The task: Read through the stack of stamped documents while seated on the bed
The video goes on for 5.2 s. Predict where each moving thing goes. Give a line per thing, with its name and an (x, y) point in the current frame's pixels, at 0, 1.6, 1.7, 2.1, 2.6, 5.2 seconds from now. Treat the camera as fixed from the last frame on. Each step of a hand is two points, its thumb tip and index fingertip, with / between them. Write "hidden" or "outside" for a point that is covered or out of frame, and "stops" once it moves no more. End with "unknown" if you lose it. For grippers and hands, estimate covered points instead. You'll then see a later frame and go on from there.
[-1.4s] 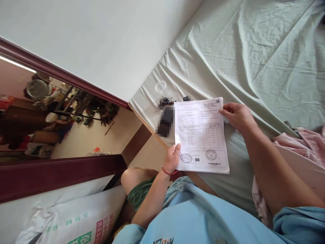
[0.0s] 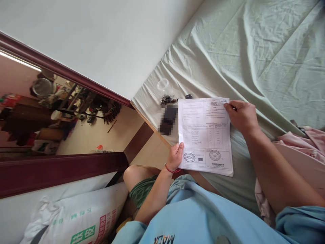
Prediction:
stack of stamped white documents: (205, 136) (202, 141) (202, 141) (201, 140) (199, 132) (202, 142)
right hand: (226, 105)/(229, 113) (222, 149)/(211, 150) (216, 139)/(208, 140) (220, 110)/(219, 109) (223, 142)/(205, 126) (219, 158)/(209, 159)

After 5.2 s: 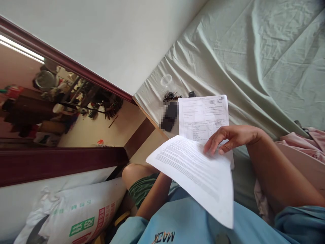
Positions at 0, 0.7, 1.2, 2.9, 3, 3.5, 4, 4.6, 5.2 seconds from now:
stack of stamped white documents: (204, 138) (204, 135) (207, 127) (206, 130) (206, 129) (203, 126) (205, 126) (210, 127) (210, 129)
right hand: (221, 155)/(210, 155) (224, 106)/(223, 109) (224, 106)/(228, 110) (223, 107)/(213, 112) (229, 99)/(217, 108) (219, 112)/(224, 114) (228, 108)/(226, 112) (232, 107)/(238, 109) (226, 111)/(230, 109)

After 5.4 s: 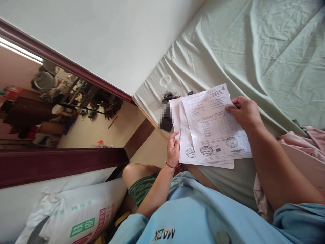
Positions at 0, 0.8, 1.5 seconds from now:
left hand: (179, 138)/(178, 132) (185, 139)/(183, 139) (180, 139)/(180, 144)
right hand: (225, 109)/(229, 107) (227, 104)/(234, 101) (239, 103)/(238, 102)

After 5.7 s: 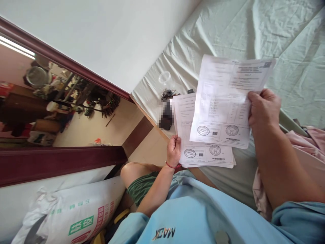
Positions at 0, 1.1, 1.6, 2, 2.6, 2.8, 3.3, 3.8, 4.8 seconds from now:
stack of stamped white documents: (207, 131) (205, 127) (204, 130) (223, 146) (222, 147) (222, 148) (223, 150) (224, 150) (226, 152)
left hand: (179, 137)/(180, 139) (177, 137)/(180, 140) (181, 139)/(181, 141) (194, 148)/(195, 148) (195, 148)/(194, 146) (194, 147)/(194, 146) (196, 148)/(195, 146) (198, 151)/(198, 149) (198, 151)/(199, 150)
right hand: (248, 94)/(251, 94) (220, 108)/(221, 110) (222, 110)/(224, 104) (222, 101)/(215, 99) (217, 108)/(211, 111) (219, 108)/(215, 110) (220, 108)/(216, 112) (219, 106)/(215, 106) (221, 105)/(217, 110)

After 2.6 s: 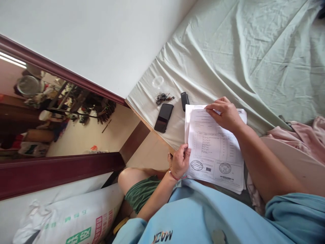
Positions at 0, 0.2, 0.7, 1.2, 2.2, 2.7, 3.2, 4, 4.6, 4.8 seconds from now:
stack of stamped white documents: (215, 146) (216, 147) (217, 149) (218, 149) (219, 151) (221, 152) (220, 154) (221, 150) stops
left hand: (190, 149)/(190, 147) (189, 148)/(190, 147) (191, 149)/(190, 147) (193, 152)/(194, 149) (193, 151)/(194, 150) (192, 150)/(189, 139) (192, 123)/(188, 119) (196, 118)/(195, 126) (196, 119)/(194, 128) (193, 118)/(194, 123)
right hand: (208, 109)/(203, 112) (211, 108)/(207, 111) (212, 109)/(209, 113) (210, 107)/(207, 107) (211, 106)/(208, 110) (207, 110)/(204, 115) (204, 114)/(203, 120) (206, 109)/(203, 114) stops

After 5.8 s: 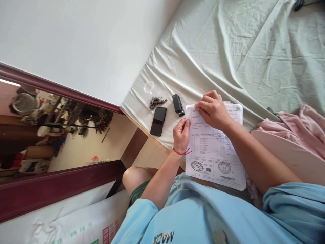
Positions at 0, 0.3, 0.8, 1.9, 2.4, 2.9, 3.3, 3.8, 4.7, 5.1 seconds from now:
stack of stamped white documents: (215, 146) (215, 145) (216, 146) (217, 147) (196, 139) (202, 138) (207, 139) (209, 139) (210, 135) (210, 135)
right hand: (197, 107)/(194, 111) (197, 106)/(193, 109) (197, 108)/(192, 107) (196, 108)/(192, 112) (201, 107)/(202, 99) (199, 105)/(202, 111) (209, 108)/(211, 113) (210, 108)/(212, 112) (216, 107)/(216, 109) (216, 107)/(216, 109)

